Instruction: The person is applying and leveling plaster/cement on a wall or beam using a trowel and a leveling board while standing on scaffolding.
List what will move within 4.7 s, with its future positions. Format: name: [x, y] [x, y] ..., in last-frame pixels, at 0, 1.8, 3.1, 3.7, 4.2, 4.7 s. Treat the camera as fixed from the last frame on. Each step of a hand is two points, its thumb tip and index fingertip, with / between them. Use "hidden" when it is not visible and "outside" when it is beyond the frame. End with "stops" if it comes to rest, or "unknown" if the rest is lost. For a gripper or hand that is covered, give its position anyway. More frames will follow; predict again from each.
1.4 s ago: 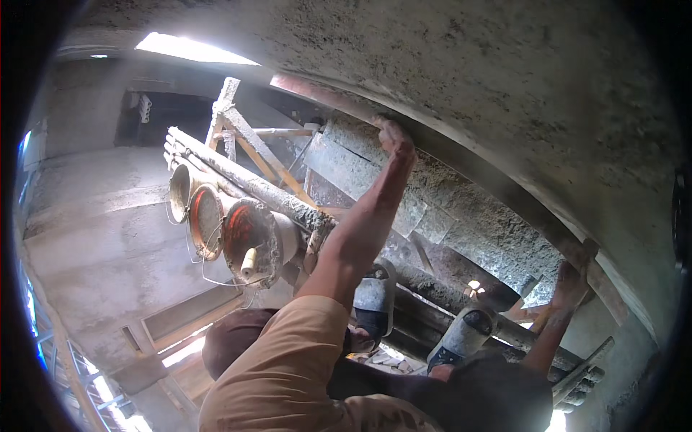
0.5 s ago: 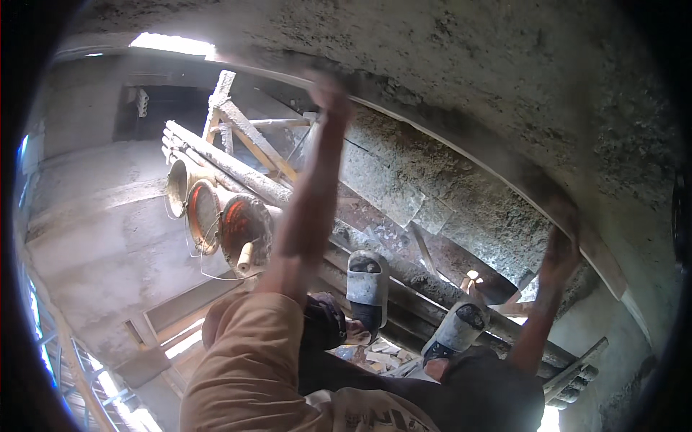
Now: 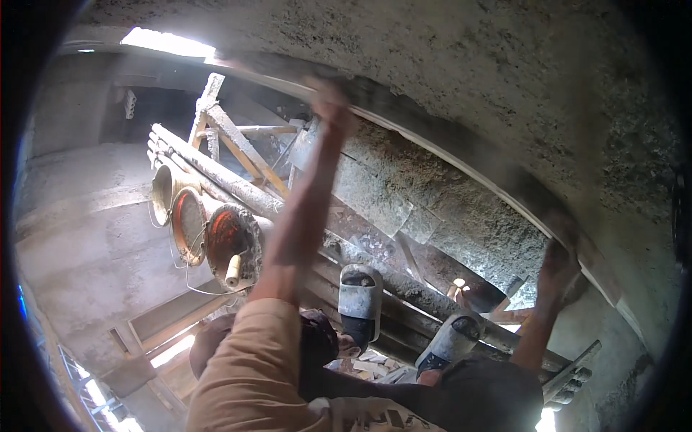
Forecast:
long straight leveling board: [446, 136] [391, 98] [437, 109] [416, 81] [448, 145] [461, 148]
left hand: [300, 76]/[322, 75] [233, 57]/[208, 43] [276, 45]/[289, 36] [229, 36]/[232, 26] [312, 87]/[326, 88] [296, 65]/[312, 60]
right hand: [564, 239]/[564, 225] [565, 238]/[583, 218] [594, 254]/[593, 234] [586, 251]/[598, 236] [561, 231]/[560, 216] [578, 252]/[588, 236]

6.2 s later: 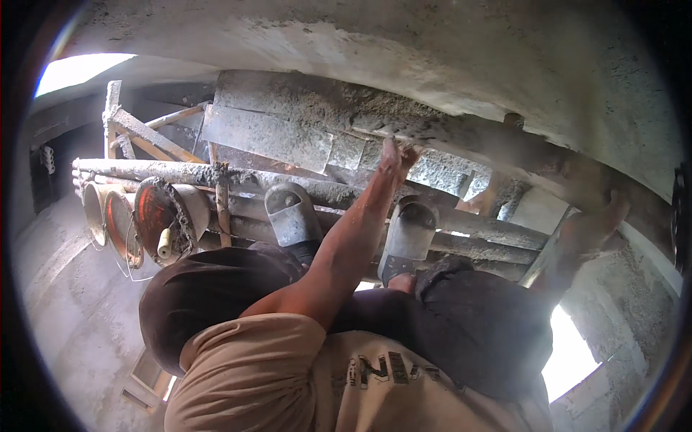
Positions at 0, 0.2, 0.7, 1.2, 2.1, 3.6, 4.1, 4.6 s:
long straight leveling board: [546, 162] [547, 155] [541, 190] [494, 171] [345, 22] outside outside outside
left hand: [396, 129]/[412, 129] [397, 132]/[410, 138] [385, 128]/[407, 125] [385, 125]/[396, 126] [147, 59]/[186, 47] [103, 22]/[109, 16] unknown
right hand: [605, 200]/[613, 199] [613, 183]/[615, 175] [596, 231]/[608, 219] [626, 264]/[629, 251] [583, 115]/[566, 85] [508, 44]/[482, 24] [500, 9]/outside [555, 68]/[536, 44]

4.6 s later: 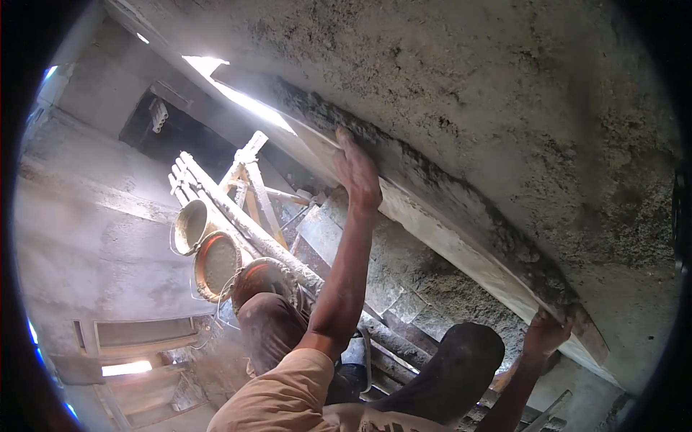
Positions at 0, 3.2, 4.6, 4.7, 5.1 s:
long straight leveling board: [449, 200] [453, 59] [510, 149] [521, 173] [547, 56]
left hand: [354, 144]/[338, 125] [247, 25]/[244, 26] [286, 38]/[285, 27] [318, 56]/[311, 44] outside

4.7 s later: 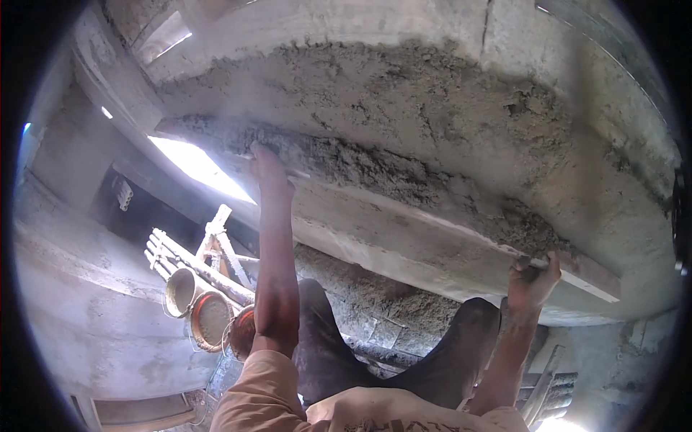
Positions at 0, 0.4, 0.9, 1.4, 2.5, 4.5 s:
long straight leveling board: [400, 192] [397, 120] [372, 196] [409, 239] [463, 285] [425, 153]
left hand: [267, 147]/[260, 137] [192, 95]/[189, 88] [232, 149]/[230, 142] [306, 206]/[317, 206] [377, 305]/[391, 299] [226, 117]/[209, 102]
right hand: [550, 245]/[542, 238] [575, 169]/[562, 165] [531, 235]/[519, 230] [532, 269]/[521, 268] [464, 293]/[469, 289] [571, 227]/[551, 197]

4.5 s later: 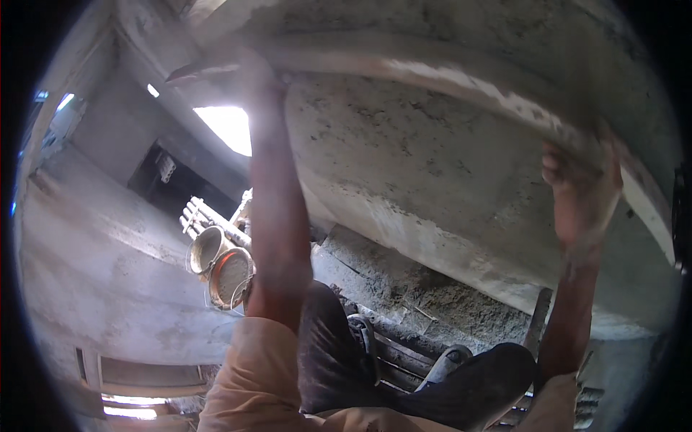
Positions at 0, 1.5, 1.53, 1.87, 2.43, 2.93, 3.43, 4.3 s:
long straight leveling board: [443, 70] [434, 181] [441, 188] [428, 222] [444, 241] [443, 211] [444, 240] [456, 187]
left hand: [258, 62]/[242, 47] [305, 126]/[307, 122] [319, 134]/[321, 130] [338, 173]/[346, 173] [364, 205]/[371, 207] [345, 170]/[351, 166] [364, 202]/[368, 203] [332, 146]/[334, 140]
right hand: [609, 147]/[583, 123] [557, 226]/[530, 219] [556, 230]/[530, 224] [527, 252]/[507, 252] [514, 263]/[502, 261] [548, 246]/[534, 239] [516, 264]/[505, 261] [555, 240]/[542, 229]

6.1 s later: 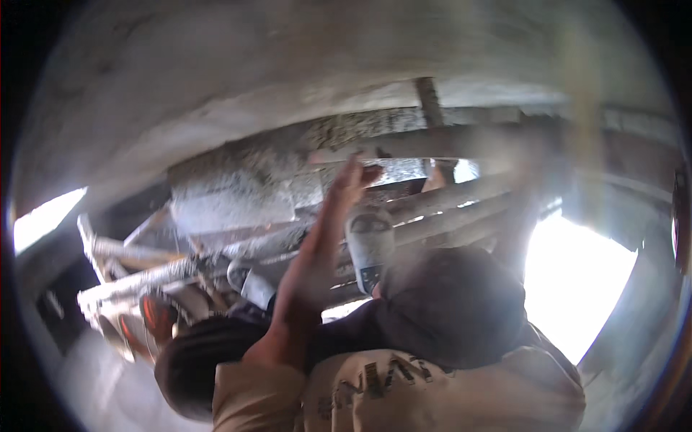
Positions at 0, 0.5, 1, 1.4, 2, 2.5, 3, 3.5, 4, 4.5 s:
long straight leveling board: [503, 140] [518, 117] [502, 133] stops
wooden plastering float with handle: [430, 159] [430, 159] [554, 213] [521, 235] [449, 203] [306, 172] [276, 104] [230, 114] [240, 113] [277, 90]
left hand: [359, 149]/[372, 152] [350, 106]/[334, 130] [254, 153]/[243, 155] [277, 156]/[276, 148] [259, 181]/[245, 190] [216, 243]/[210, 247] [237, 265]/[239, 270] [234, 285]/[243, 288] [261, 299]/[269, 294] [250, 287]/[265, 287]
right hand: [544, 136]/[553, 121] [580, 127]/[569, 107] [544, 211]/[563, 199] [504, 252]/[509, 242] [478, 265]/[486, 254] [350, 194]/[346, 171] [309, 110]/[310, 82] [281, 116]/[282, 93] [274, 97]/[273, 81] [324, 73]/[308, 62]

